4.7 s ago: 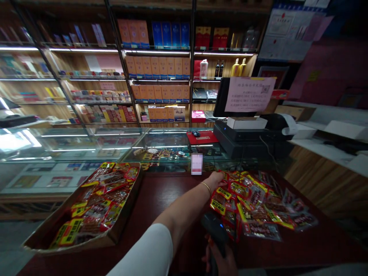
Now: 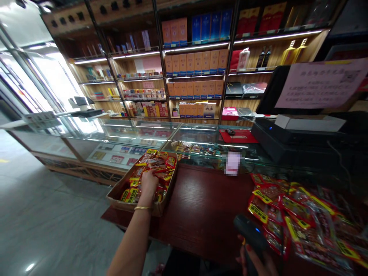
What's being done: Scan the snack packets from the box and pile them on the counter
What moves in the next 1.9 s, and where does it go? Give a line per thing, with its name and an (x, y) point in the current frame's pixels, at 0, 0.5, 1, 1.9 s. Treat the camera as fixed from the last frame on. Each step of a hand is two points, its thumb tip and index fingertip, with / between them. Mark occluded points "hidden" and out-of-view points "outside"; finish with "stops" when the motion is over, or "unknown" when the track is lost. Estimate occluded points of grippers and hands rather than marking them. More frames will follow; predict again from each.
handheld barcode scanner: hidden (251, 237) (250, 236) (231, 251)
left hand: (154, 177)/(155, 172) (158, 175)/(157, 174) (159, 174)/(150, 167) (204, 203)/(204, 195)

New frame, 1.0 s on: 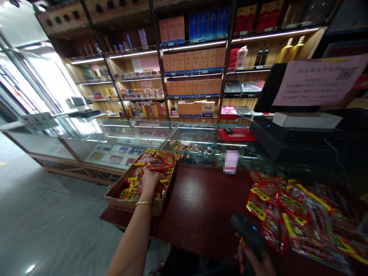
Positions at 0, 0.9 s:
handheld barcode scanner: (248, 233) (230, 248)
left hand: (158, 173)/(149, 167) (202, 202)/(203, 193)
right hand: (245, 241)/(238, 239) (228, 262)/(226, 263)

